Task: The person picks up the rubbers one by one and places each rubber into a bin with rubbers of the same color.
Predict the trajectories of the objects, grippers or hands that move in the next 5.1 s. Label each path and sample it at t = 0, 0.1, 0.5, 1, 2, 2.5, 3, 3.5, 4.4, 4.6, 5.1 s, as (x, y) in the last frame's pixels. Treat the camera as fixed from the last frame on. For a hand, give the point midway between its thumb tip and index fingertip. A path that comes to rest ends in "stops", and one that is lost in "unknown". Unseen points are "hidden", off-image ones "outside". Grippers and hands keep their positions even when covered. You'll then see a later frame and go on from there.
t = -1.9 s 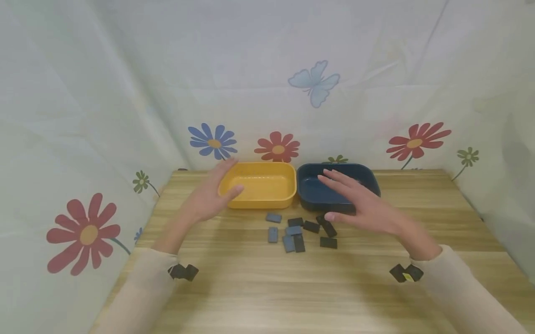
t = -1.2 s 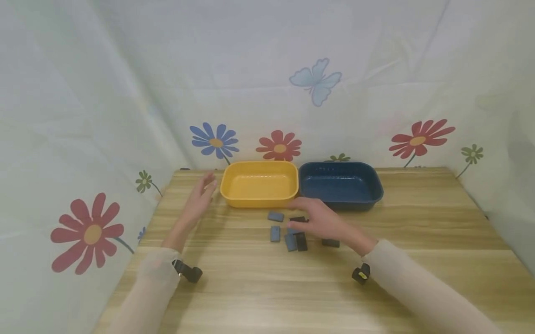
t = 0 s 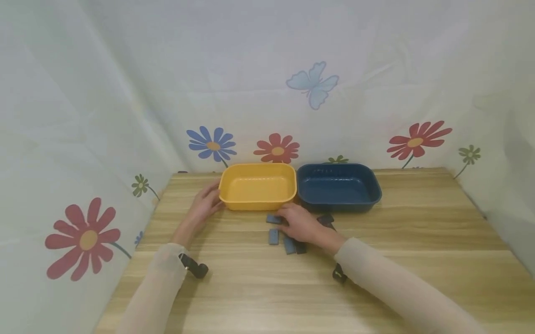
blue-grey rubber: (273, 219) (274, 219) (273, 219) (277, 225) (273, 228) (272, 226) (272, 227) (273, 227) (263, 193) (256, 187) (251, 174)
right hand: (271, 220) (271, 220) (270, 219) (275, 221) (267, 227) (266, 226) (268, 225) (269, 226) (260, 193) (254, 186) (249, 175)

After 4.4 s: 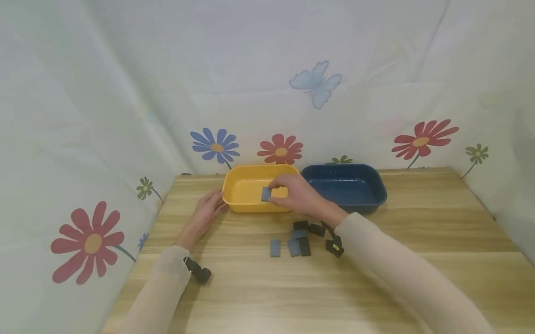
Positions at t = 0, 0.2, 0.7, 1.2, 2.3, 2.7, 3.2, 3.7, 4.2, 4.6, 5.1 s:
blue-grey rubber: (267, 194) (259, 189) (255, 176) (252, 181) (253, 191) stops
right hand: (264, 195) (258, 188) (252, 177) (249, 181) (250, 189) (252, 189) (252, 188) (252, 187) (251, 188) (252, 184) (262, 190)

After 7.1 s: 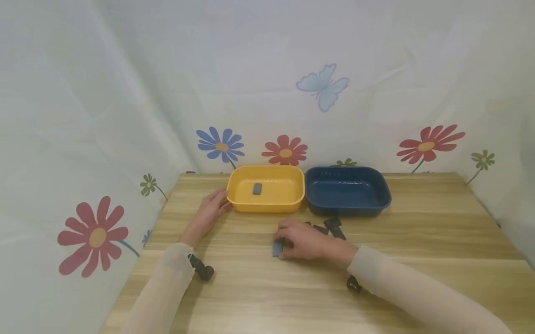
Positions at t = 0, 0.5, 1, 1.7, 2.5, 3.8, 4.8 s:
blue-grey rubber: (278, 248) (277, 248) (277, 248) (277, 248) (274, 235) (274, 189) (273, 180)
right hand: (270, 247) (271, 247) (271, 247) (272, 246) (270, 233) (271, 189) (270, 181)

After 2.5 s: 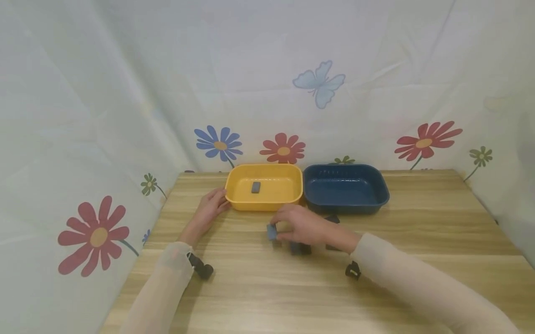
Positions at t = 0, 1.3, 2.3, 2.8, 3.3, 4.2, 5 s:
blue-grey rubber: (273, 233) (272, 187) (271, 179) (272, 184) stops
right hand: (268, 231) (269, 188) (268, 179) (269, 183) (269, 186) stops

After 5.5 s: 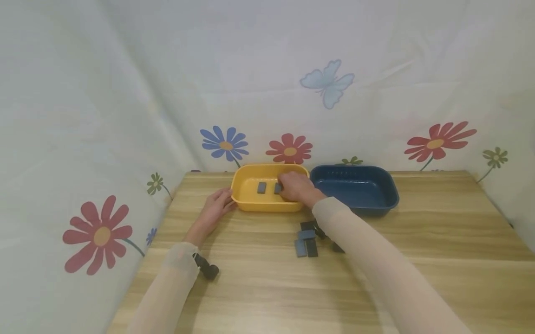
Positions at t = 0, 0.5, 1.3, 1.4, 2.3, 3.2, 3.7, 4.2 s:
right hand: (276, 190) (270, 184) (287, 225) (292, 228) (306, 234) (299, 235) (296, 234) (294, 234)

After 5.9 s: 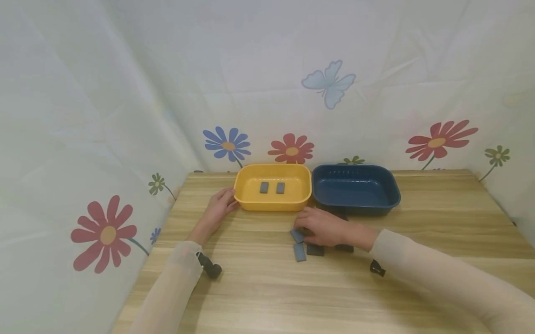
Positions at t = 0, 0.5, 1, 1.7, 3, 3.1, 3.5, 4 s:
blue-grey rubber: (297, 236) (290, 224) (277, 204) (270, 189) (262, 197) stops
right hand: (293, 234) (287, 225) (273, 204) (267, 189) (258, 195) stops

